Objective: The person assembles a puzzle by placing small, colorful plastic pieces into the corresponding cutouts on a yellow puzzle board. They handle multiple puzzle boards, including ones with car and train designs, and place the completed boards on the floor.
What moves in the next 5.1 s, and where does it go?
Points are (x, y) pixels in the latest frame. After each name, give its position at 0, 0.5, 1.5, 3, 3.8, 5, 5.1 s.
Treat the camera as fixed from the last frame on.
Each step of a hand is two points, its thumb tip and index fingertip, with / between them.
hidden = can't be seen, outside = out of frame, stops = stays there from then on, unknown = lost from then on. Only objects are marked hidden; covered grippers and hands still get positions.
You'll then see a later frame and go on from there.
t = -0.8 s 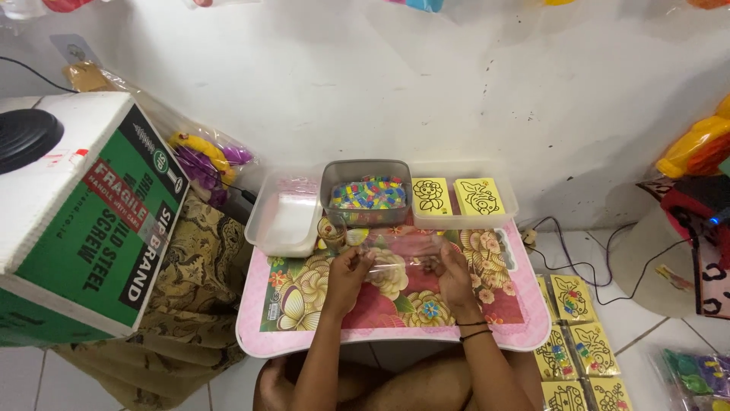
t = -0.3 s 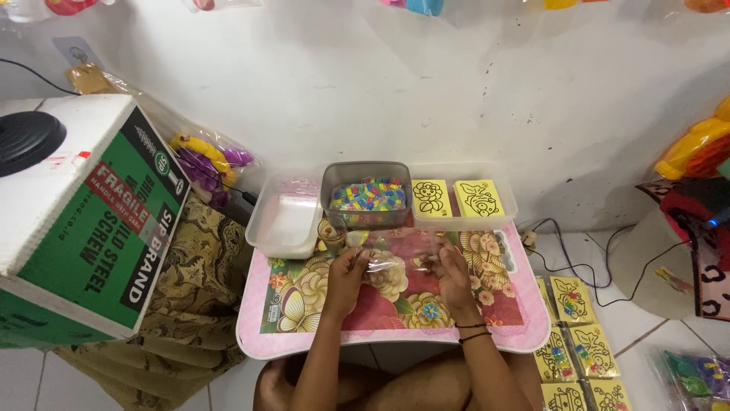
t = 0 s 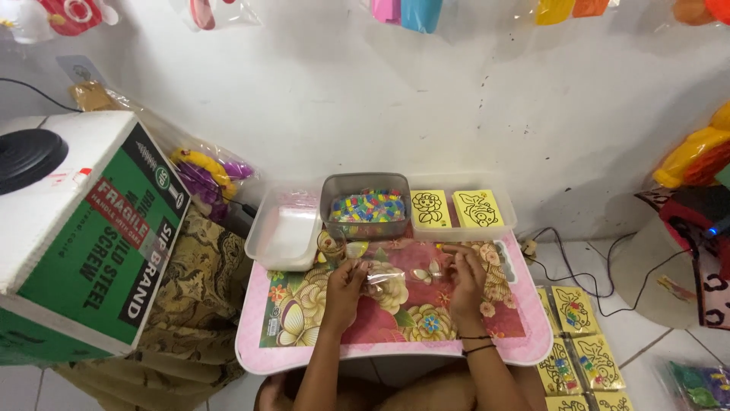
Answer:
yellow card with flower drawing: (430, 209) (430, 209) (480, 218) (451, 260) (449, 260) (418, 270) (417, 270)
left hand: (364, 264)/(372, 265) (365, 264)/(373, 262) (361, 262)/(369, 260) (364, 265)/(373, 272) (364, 266)/(374, 272) (379, 274)/(388, 277) (384, 283)/(387, 279)
right hand: (458, 256)/(444, 249) (442, 212)/(460, 218) (502, 226)/(508, 224) (464, 264)/(484, 244) (462, 267)/(484, 245) (444, 266)/(449, 255) (444, 267)/(449, 255)

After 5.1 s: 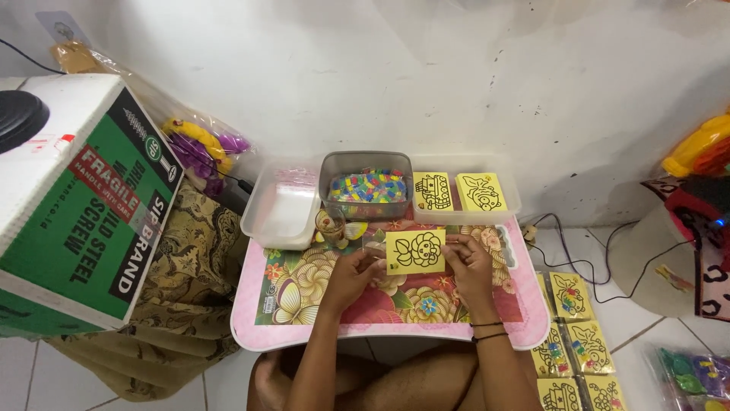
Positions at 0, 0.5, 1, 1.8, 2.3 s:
yellow card with flower drawing: (415, 251) (404, 251) (398, 254) (387, 256) (384, 256)
left hand: (382, 263)/(385, 259) (383, 264)/(382, 252) (379, 261)/(378, 253) (377, 257)/(374, 238) (375, 259)/(371, 243)
right hand: (443, 248)/(449, 236) (431, 256)/(435, 239) (427, 261)/(430, 239) (425, 262)/(423, 247) (421, 269)/(416, 246)

